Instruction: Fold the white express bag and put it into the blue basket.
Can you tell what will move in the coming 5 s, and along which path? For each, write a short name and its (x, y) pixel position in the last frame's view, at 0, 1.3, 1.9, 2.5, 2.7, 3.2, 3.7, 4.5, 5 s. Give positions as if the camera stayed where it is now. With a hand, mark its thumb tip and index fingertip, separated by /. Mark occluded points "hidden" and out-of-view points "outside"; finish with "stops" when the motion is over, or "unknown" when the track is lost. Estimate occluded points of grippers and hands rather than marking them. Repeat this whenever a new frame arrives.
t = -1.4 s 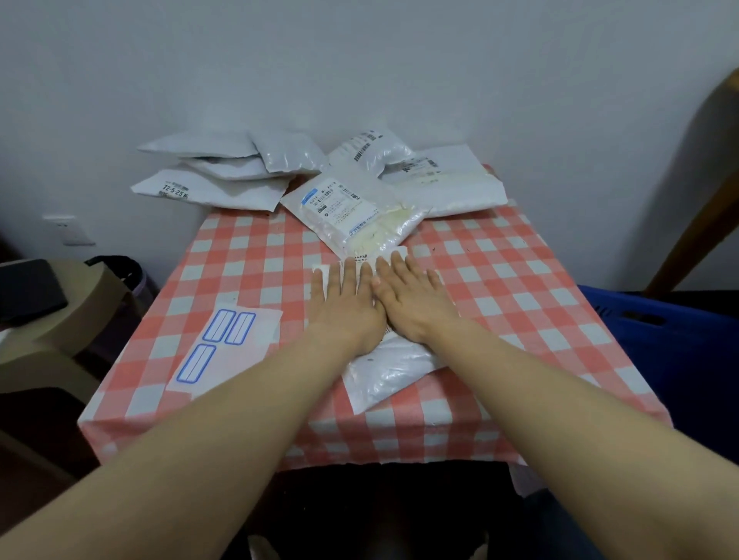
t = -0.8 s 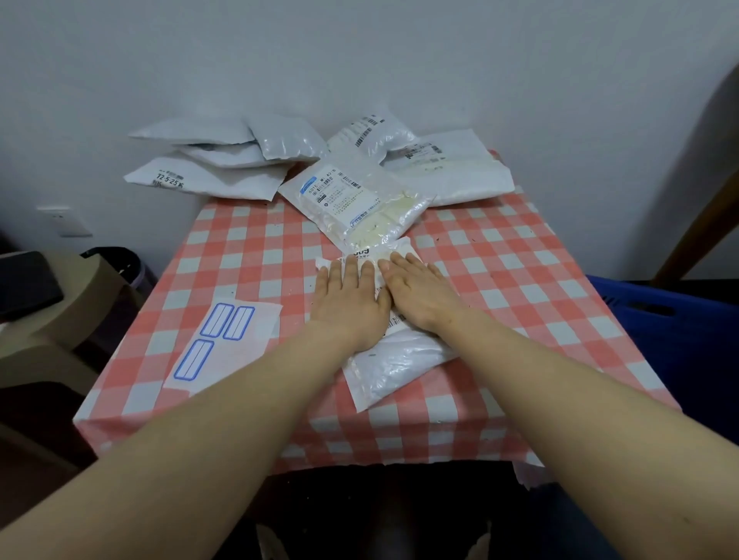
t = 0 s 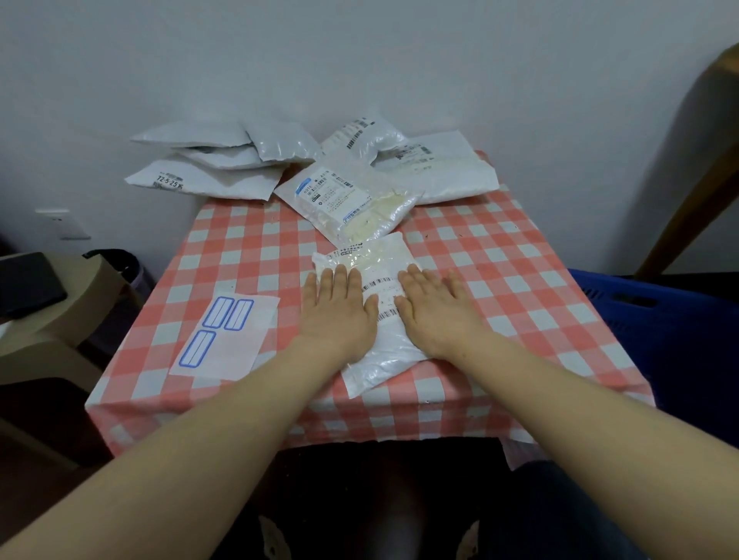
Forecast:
white express bag with barcode label: (379, 312) (376, 315) (383, 317) (387, 317) (385, 315) (389, 316) (390, 316) (404, 319) (411, 329)
left hand: (370, 294)/(351, 264) (371, 288)/(350, 259) (376, 275)/(367, 250) (364, 291)/(345, 262) (363, 293)/(344, 263) (381, 322)/(359, 289) (382, 325)/(359, 291) (392, 319)/(351, 285) (399, 296)/(362, 256)
right hand: (401, 293)/(403, 266) (386, 290)/(389, 264) (381, 267)/(382, 250) (393, 292)/(399, 264) (392, 296)/(397, 268) (400, 320)/(404, 283) (400, 322)/(404, 285) (441, 303)/(448, 295) (445, 312)/(464, 260)

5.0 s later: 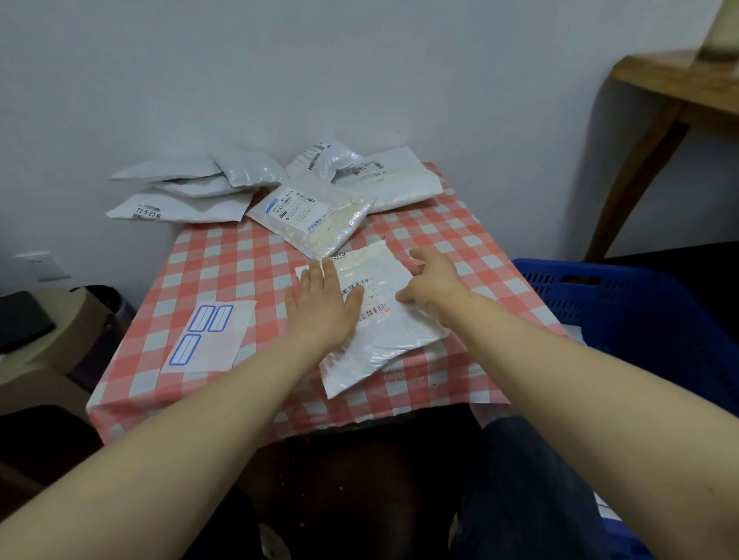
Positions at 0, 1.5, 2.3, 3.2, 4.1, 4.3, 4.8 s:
white express bag with barcode label: (372, 314) (371, 324) (372, 316) (368, 299) stops
left hand: (357, 286)/(323, 257) (354, 272)/(349, 264) (360, 260)/(350, 257) (361, 312)/(349, 286) (363, 288)/(356, 263) stops
right hand: (398, 296)/(412, 252) (374, 275)/(371, 275) (377, 261)/(385, 237) (378, 312)/(387, 281) (376, 282)/(375, 260) stops

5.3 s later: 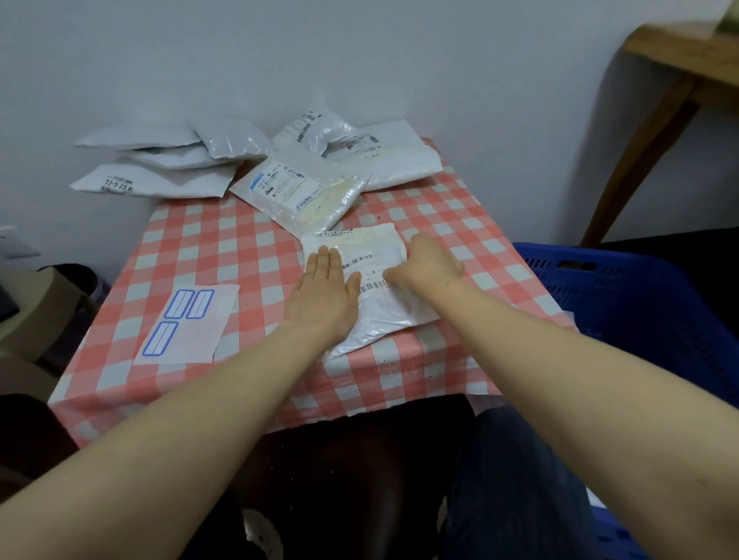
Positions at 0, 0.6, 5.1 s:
white express bag with barcode label: (367, 285) (629, 265) (564, 442)
left hand: (354, 272)/(330, 248) (557, 248)/(522, 216) (607, 368)/(591, 365)
right hand: (391, 271)/(404, 259) (614, 258)/(628, 252) (550, 429)/(542, 420)

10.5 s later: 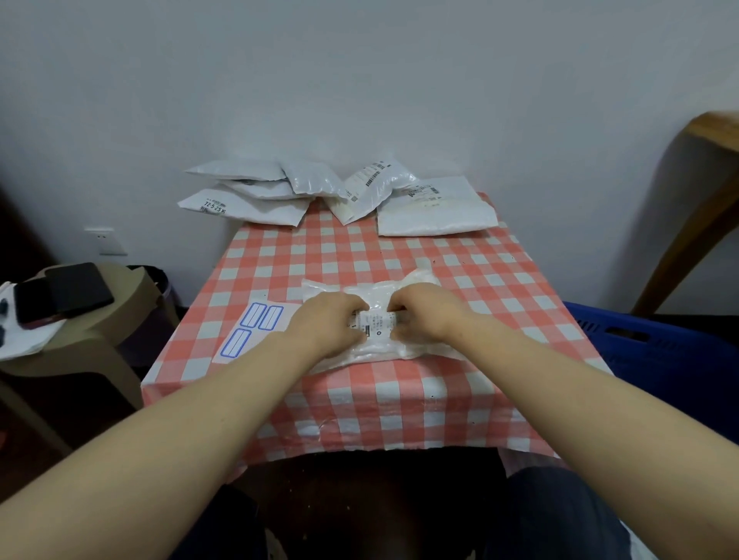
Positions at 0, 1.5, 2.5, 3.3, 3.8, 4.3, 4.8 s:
white express bag with blue-marked label and yellowish patch: (375, 322) (386, 330) (385, 322) (391, 323) (382, 325) stops
left hand: (362, 328)/(366, 299) (375, 330)/(371, 290) (353, 334)/(347, 297) (369, 288)/(366, 283) (377, 307)/(375, 292) (377, 315)/(368, 288) (361, 299)/(355, 301)
right hand: (394, 329)/(389, 318) (396, 305)/(398, 284) (383, 326)/(378, 288) (398, 283)/(389, 264) (392, 303)/(389, 279) (386, 314)/(385, 292) (383, 296)/(383, 292)

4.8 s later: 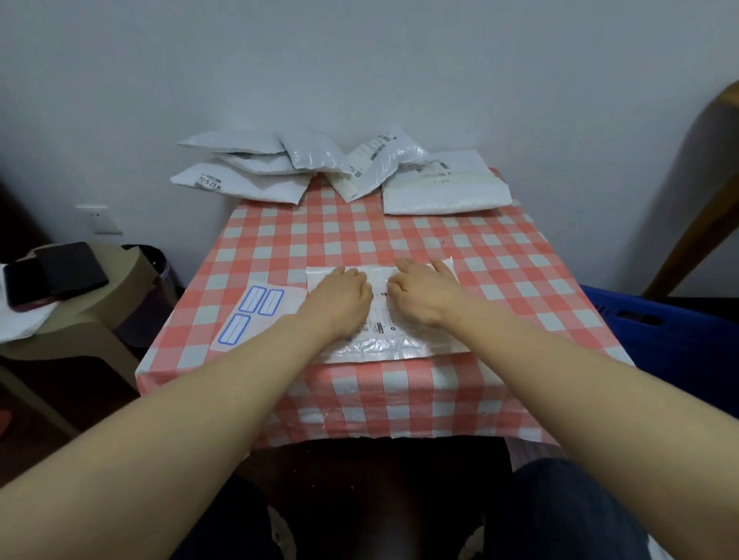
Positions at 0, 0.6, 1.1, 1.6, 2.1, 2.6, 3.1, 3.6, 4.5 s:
white express bag with blue-marked label and yellowish patch: (385, 312) (383, 312) (383, 314) (383, 314) (387, 313) (371, 292) stops
left hand: (367, 283)/(360, 284) (360, 297)/(351, 273) (360, 297)/(351, 276) (360, 298)/(351, 277) (357, 288)/(338, 297) (371, 275)/(361, 253) (382, 282)/(375, 260) (383, 283)/(376, 263) (385, 283)/(379, 270)
right hand: (391, 280)/(389, 275) (374, 293)/(372, 273) (373, 293)/(371, 276) (372, 294)/(370, 276) (396, 340)/(371, 290) (399, 264)/(395, 245) (392, 277)/(391, 259) (392, 277)/(390, 263) (394, 276)/(389, 282)

